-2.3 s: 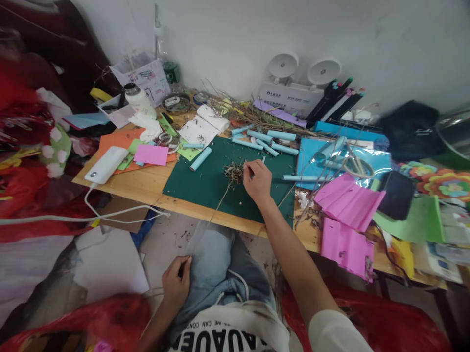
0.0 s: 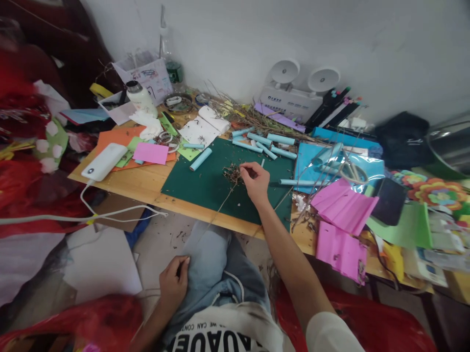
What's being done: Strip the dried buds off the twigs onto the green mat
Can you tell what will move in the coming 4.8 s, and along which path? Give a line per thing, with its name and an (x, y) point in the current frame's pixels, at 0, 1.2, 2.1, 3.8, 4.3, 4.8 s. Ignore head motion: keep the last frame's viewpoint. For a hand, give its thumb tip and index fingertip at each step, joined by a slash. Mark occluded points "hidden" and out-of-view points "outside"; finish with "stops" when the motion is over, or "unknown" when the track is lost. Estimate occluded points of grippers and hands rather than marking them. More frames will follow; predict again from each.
thin dried twig: (225, 200) (224, 201) (222, 201) (279, 183) (282, 199) (285, 196)
bare branching twigs: (305, 207) (305, 207) (305, 207) hidden hidden (327, 194)
left hand: (188, 260)/(189, 262) (188, 263)/(190, 266) (182, 266)/(184, 268) (267, 209)/(267, 207) (263, 232)/(260, 222) (251, 237)/(261, 230)
right hand: (243, 167)/(241, 168) (243, 167)/(239, 170) (240, 171)/(239, 173) (273, 194)/(268, 193) unknown

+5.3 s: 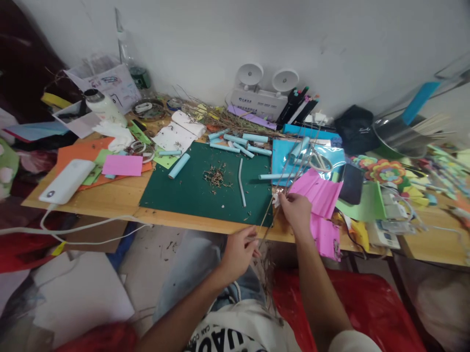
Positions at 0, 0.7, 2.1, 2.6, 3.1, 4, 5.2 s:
thin dried twig: (270, 203) (251, 182) hidden hidden hidden hidden hidden
bare branching twigs: (289, 190) (298, 182) (300, 193) (300, 193) (300, 193) (300, 193) (307, 184)
long dried twig with buds: hidden hidden (241, 113) (235, 90) (240, 92) hidden (244, 124)
left hand: (256, 241)/(258, 228) (231, 225)/(236, 215) (207, 256)/(214, 249) (209, 254)/(215, 248) (210, 254)/(216, 247) (274, 277)/(267, 259) (295, 241)/(300, 228)
right hand: (281, 192)/(282, 200) (287, 190)/(285, 197) (268, 129)/(267, 129) (267, 116)/(266, 114) (277, 89)/(275, 94) unknown

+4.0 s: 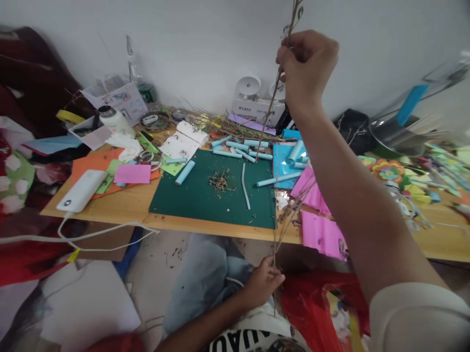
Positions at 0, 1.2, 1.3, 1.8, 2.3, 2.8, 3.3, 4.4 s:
bare branching twigs: (303, 194) (308, 185) (308, 184) (302, 189) stops
long dried twig with buds: hidden (245, 131) (244, 130) (229, 147) (228, 139) (227, 132) (231, 136) (212, 133)
left hand: (282, 278)/(273, 261) (301, 241)/(304, 229) (297, 246)/(302, 235) (211, 222)/(206, 213) unknown

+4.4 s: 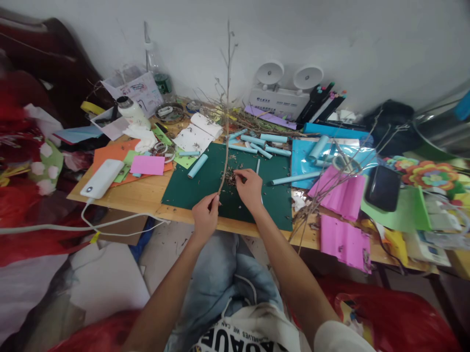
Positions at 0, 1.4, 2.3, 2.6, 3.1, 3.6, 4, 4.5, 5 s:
long dried twig with buds: (228, 125) (242, 126) (247, 118) (244, 115) (226, 117) (225, 115) (215, 121) (228, 120) (239, 131)
left hand: (218, 197)/(221, 195) (226, 188)/(226, 194) (228, 191)/(230, 190) (228, 190)/(231, 191) (223, 188)/(227, 192) (221, 187)/(225, 188) (221, 187)/(223, 188) (223, 188)/(224, 190) (221, 221)/(223, 220)
right hand: (239, 175)/(232, 173) (234, 180)/(231, 183) (231, 185)/(229, 187) (232, 185)/(229, 187) (234, 185)/(230, 188) (228, 196)/(224, 190) (227, 198)/(224, 201) (241, 169)/(239, 167) (235, 181)/(230, 179)

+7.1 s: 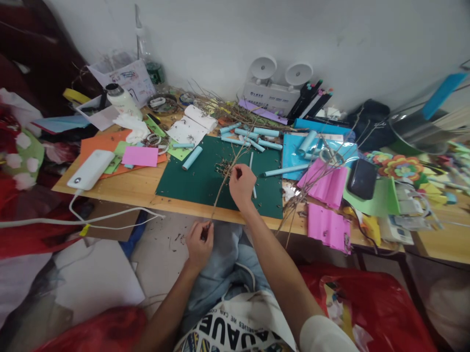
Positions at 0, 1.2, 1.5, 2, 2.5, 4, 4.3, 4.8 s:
long dried twig with buds: (239, 154) (227, 143) (236, 148) (237, 145) (237, 143) (238, 150) (235, 149) (232, 151)
right hand: (236, 169)/(232, 170) (232, 170)/(233, 168) (236, 173)/(230, 174) (235, 169)/(230, 167) (230, 173)/(229, 173) (231, 178)/(230, 180) (229, 179)/(225, 180) (230, 177)/(226, 178)

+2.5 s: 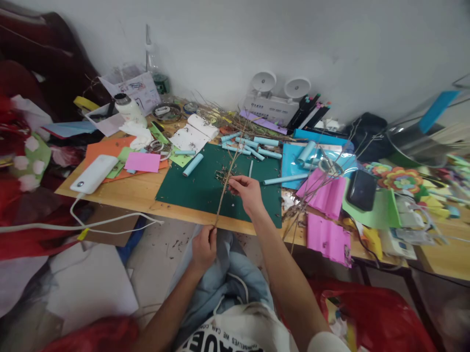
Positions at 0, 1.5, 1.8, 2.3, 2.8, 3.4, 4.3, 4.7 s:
long dried twig with buds: (237, 152) (238, 159) (235, 157) (233, 159) (234, 157) (234, 159) (244, 160) (244, 159)
right hand: (230, 181)/(229, 181) (231, 186)/(229, 188) (229, 187)/(225, 187) (230, 185)/(226, 185) (234, 179)/(233, 182) (224, 187)/(224, 190) (232, 191)/(229, 194) (229, 195)/(226, 198)

